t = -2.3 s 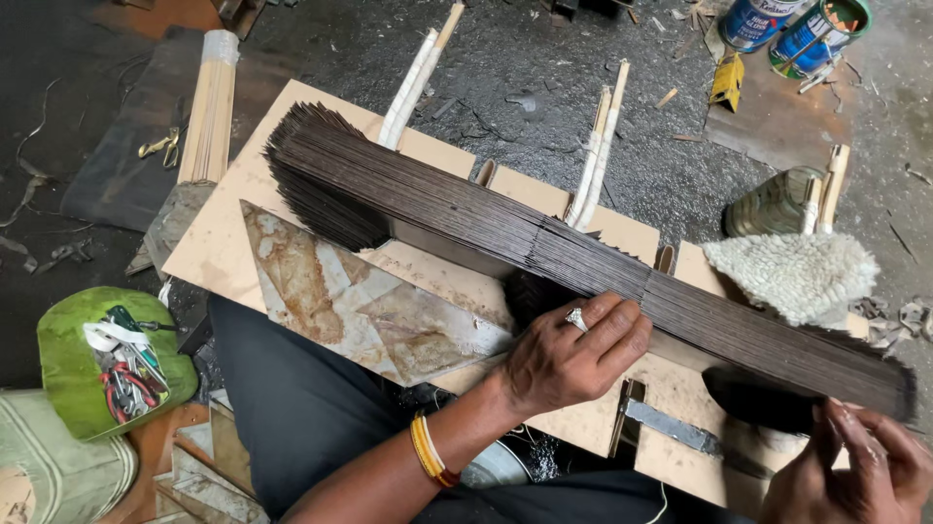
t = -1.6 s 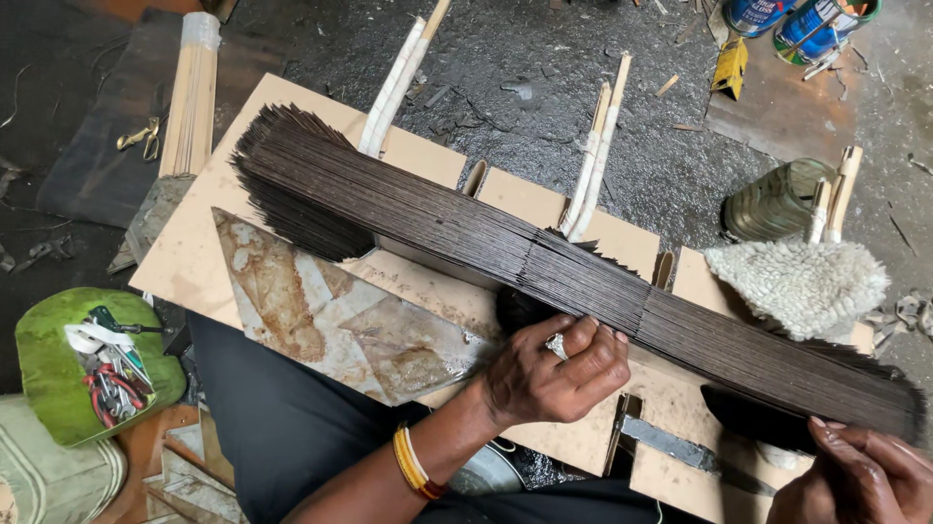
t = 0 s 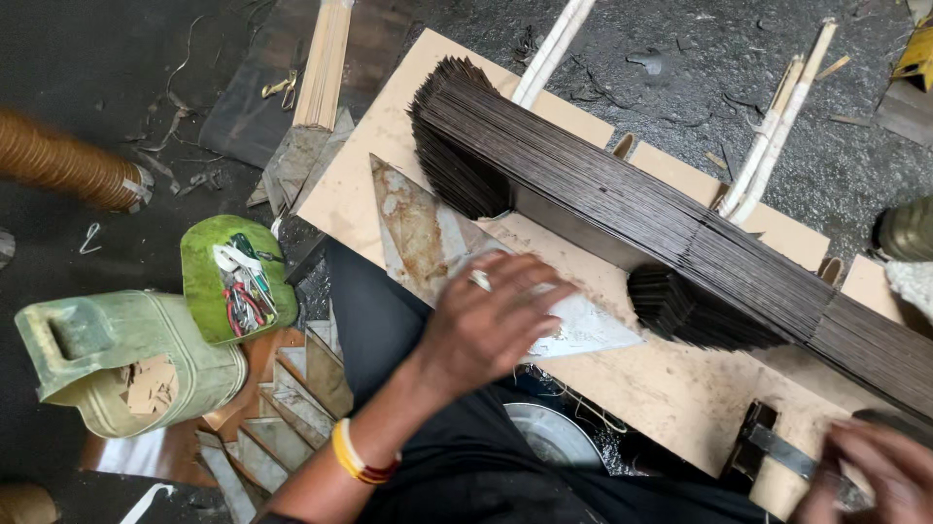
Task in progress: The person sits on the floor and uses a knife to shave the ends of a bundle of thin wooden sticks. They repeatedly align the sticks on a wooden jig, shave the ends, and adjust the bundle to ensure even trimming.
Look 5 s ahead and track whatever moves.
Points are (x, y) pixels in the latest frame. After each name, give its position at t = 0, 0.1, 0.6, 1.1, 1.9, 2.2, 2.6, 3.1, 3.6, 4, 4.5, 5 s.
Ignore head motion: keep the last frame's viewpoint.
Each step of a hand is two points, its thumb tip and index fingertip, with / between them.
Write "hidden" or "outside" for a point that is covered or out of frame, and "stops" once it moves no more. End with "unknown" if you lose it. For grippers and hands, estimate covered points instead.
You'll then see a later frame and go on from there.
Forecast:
steel knife with wrapped handle: (799, 461) (799, 461) (799, 461) (799, 461) (799, 461) (799, 461) (799, 461) (756, 457) (896, 474) (856, 428) (861, 408) (898, 486)
rust-stained trapezoid metal sheet: (474, 279) (469, 284) (456, 287) (464, 292) (467, 291) (473, 316) (448, 314) (448, 284) (449, 233) (461, 199) (528, 220) (486, 219)
left hand: (562, 317)/(582, 279) (484, 324)/(488, 229) (424, 337)/(465, 234) (430, 336)/(464, 241) (419, 351)/(466, 249) (417, 344)/(477, 264) (407, 412)/(463, 246) (421, 327)/(452, 261) (390, 230)/(425, 191) (423, 198)/(458, 162) (465, 200)/(512, 157) (438, 210)/(480, 167)
right hand: (799, 428)/(824, 401) (613, 398)/(636, 354) (510, 379)/(530, 289) (528, 373)/(535, 304) (545, 350)/(536, 304) (535, 369)/(537, 343) (751, 460)/(827, 469) (757, 491)/(777, 440) outside (876, 448)/outside (886, 419)/(914, 430) outside

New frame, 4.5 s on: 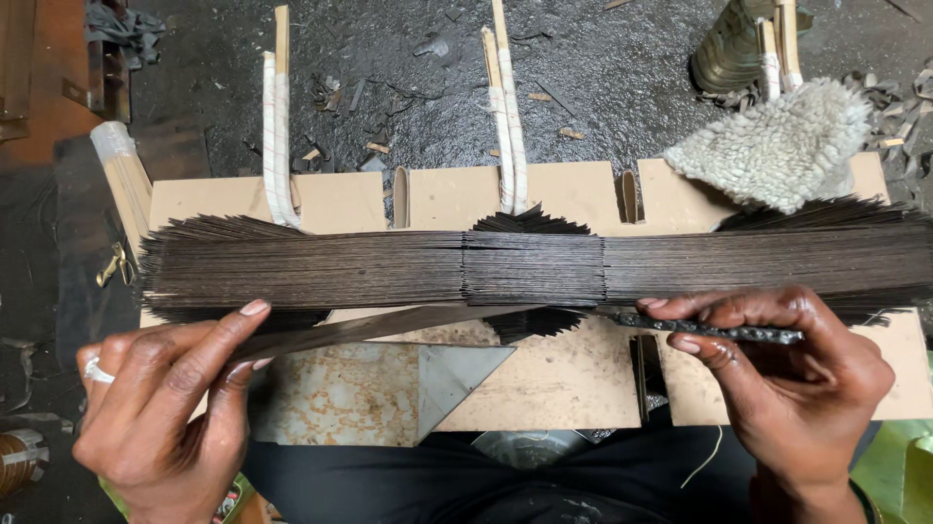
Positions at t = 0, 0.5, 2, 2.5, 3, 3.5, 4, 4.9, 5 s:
steel knife with wrapped handle: (678, 326) (758, 353) (656, 372) (658, 387) (657, 394) (675, 458) (382, 434) stops
rust-stained trapezoid metal sheet: (321, 335) (290, 351) (406, 324) (423, 329) (409, 329) (326, 333) (325, 312) (330, 295) (331, 296)
left hand: (244, 360)/(246, 310) (232, 380)/(237, 323) (335, 337)/(363, 288) (354, 342)/(414, 295) (372, 329)/(431, 286) (396, 297)/(445, 257) (367, 292)/(375, 258) (169, 297)/(160, 307) (167, 298)/(159, 306)
right hand: (696, 328)/(718, 327) (821, 368)/(860, 368) (709, 419)/(711, 413) (714, 432)/(706, 425) (708, 419)/(713, 425) (620, 453)/(606, 401) (446, 312)/(422, 276) (416, 301)/(383, 273) (413, 303)/(379, 271)

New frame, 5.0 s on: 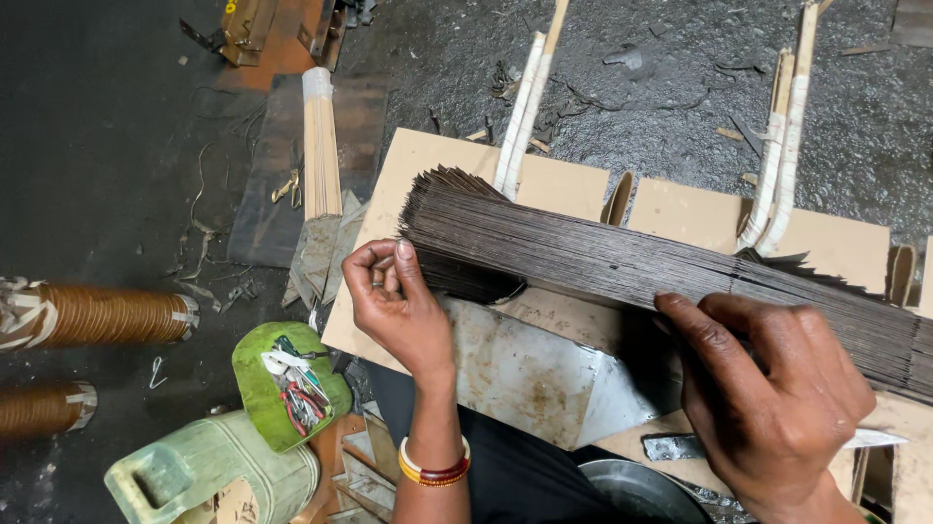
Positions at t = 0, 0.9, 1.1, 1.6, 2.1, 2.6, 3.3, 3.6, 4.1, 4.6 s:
rust-stained trapezoid metal sheet: (576, 294) (559, 298) (557, 299) (548, 299) (538, 299) (541, 304) (528, 300) (539, 311) stops
left hand: (404, 244)/(394, 249) (401, 264)/(391, 261) (402, 271)/(389, 270) (402, 275)/(389, 271) (398, 274)/(387, 272) (397, 274)/(387, 272) (395, 268)/(385, 266) (394, 262)/(384, 266) (446, 280)/(436, 276) (444, 282)/(443, 291)
right hand: (680, 333)/(669, 290) (640, 339)/(639, 304) (639, 333)/(631, 300) (615, 333)/(608, 299) (611, 327)/(598, 296) (620, 335)/(595, 301) (586, 318)/(596, 313) (587, 342)/(588, 329) (585, 360)/(589, 335) (594, 365)/(598, 340)

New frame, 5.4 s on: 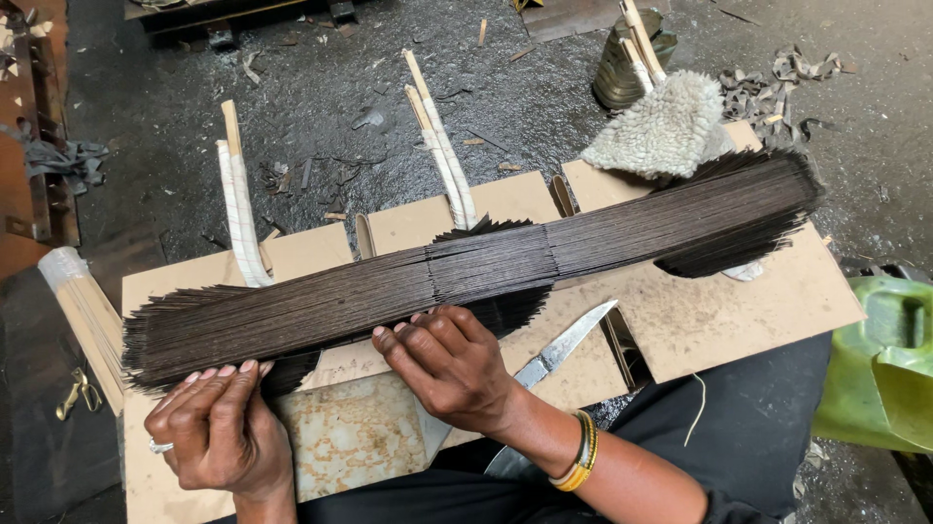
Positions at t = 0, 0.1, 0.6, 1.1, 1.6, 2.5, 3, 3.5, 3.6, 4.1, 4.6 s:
rust-stained trapezoid metal sheet: (343, 339) (341, 339) (360, 326) (355, 317) hidden hidden hidden hidden hidden hidden hidden
grey trapezoid metal sheet with rust speckles: (353, 431) (353, 431) (353, 431) (353, 431) (359, 421) (378, 436) (422, 148) (322, 265) (307, 299) (336, 321) (341, 329)
left hand: (257, 368)/(255, 373) (257, 369)/(255, 371) (265, 351)/(256, 353) (267, 334)/(257, 331) (390, 494)/(342, 370) (417, 485)/(411, 417) (399, 362)/(355, 326) (363, 372)/(355, 335) (352, 374)/(344, 346) (210, 362)/(193, 350) (226, 361)/(210, 356)
right hand: (388, 346)/(379, 329) (390, 346)/(379, 325) (509, 318)/(487, 291) (501, 278)/(490, 273) (432, 443)/(405, 369) (462, 446)/(437, 378) (512, 243)/(522, 223) (455, 271)/(444, 255) (453, 285)/(423, 270) (454, 304)/(389, 292) (436, 322)/(399, 304)

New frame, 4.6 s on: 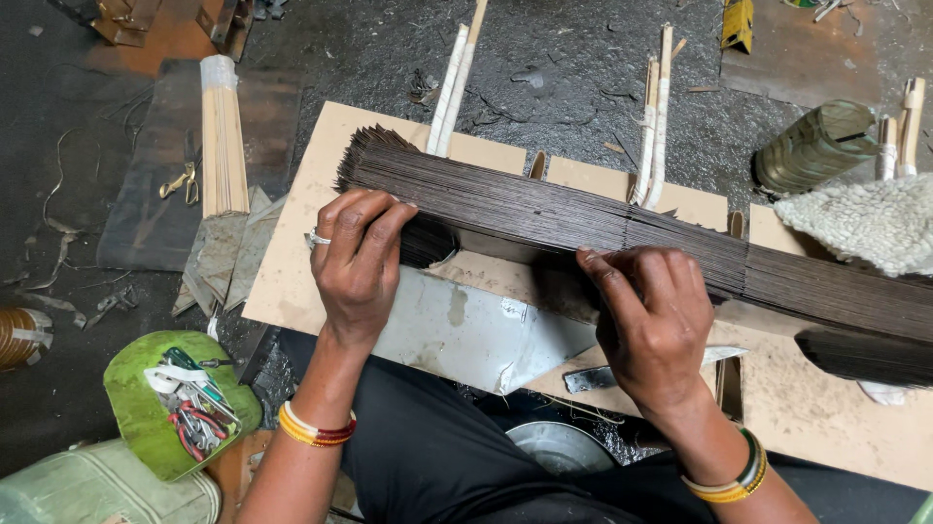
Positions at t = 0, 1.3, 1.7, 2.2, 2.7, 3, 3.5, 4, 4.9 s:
steel knife with wrapped handle: (615, 376) (705, 385) (741, 375) (741, 375) (741, 375) (741, 375) (737, 373) (734, 401) (868, 342)
plain grey trapezoid metal sheet: (449, 329) (449, 329) (495, 343) (485, 342) (501, 358) (515, 371) (516, 375) (504, 317) (281, 292)
left hand: (399, 218)/(404, 206) (465, 408)/(499, 297) (470, 401)/(500, 296) (466, 396)/(494, 283) (468, 400)/(496, 285) (465, 402)/(500, 289) (487, 375)/(543, 367) (447, 358)/(498, 326) (283, 372)/(278, 358)
right hand: (602, 282)/(585, 248) (693, 414)/(666, 366) (600, 402)/(585, 363) (581, 374)/(549, 340) (580, 369)/(549, 336) (580, 373)/(550, 338) (722, 397)/(729, 363) (764, 416)/(754, 381) (839, 324)/(838, 331)

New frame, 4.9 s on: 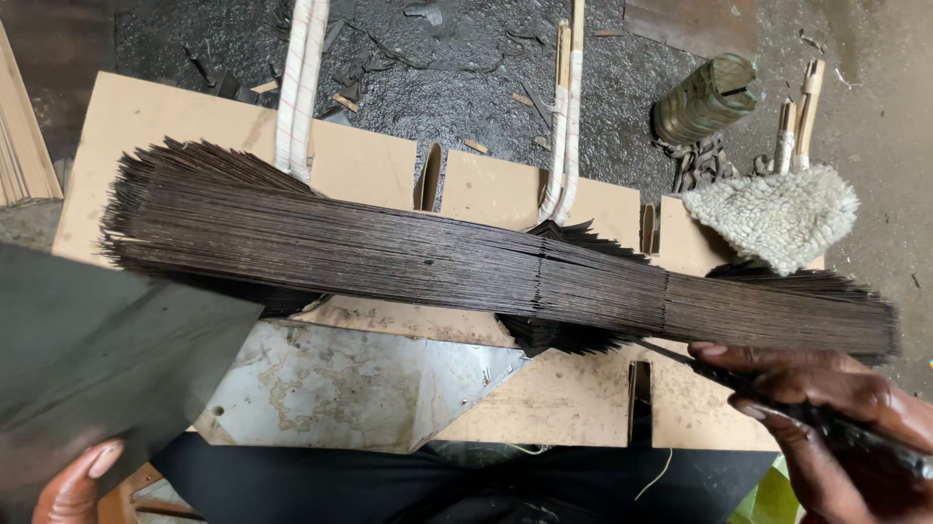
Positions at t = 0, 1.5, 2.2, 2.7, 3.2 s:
steel knife with wrapped handle: (765, 396) (724, 421) outside outside (930, 471)
plain grey trapezoid metal sheet: (88, 364) (748, 401) (740, 371) stops
left hand: (122, 453)/(113, 432) (760, 399)/(826, 387) (735, 379)/(790, 364) (744, 375)/(789, 360) (757, 379)/(798, 364)
right hand: (746, 400)/(744, 403) (759, 437)/(778, 423) outside outside outside

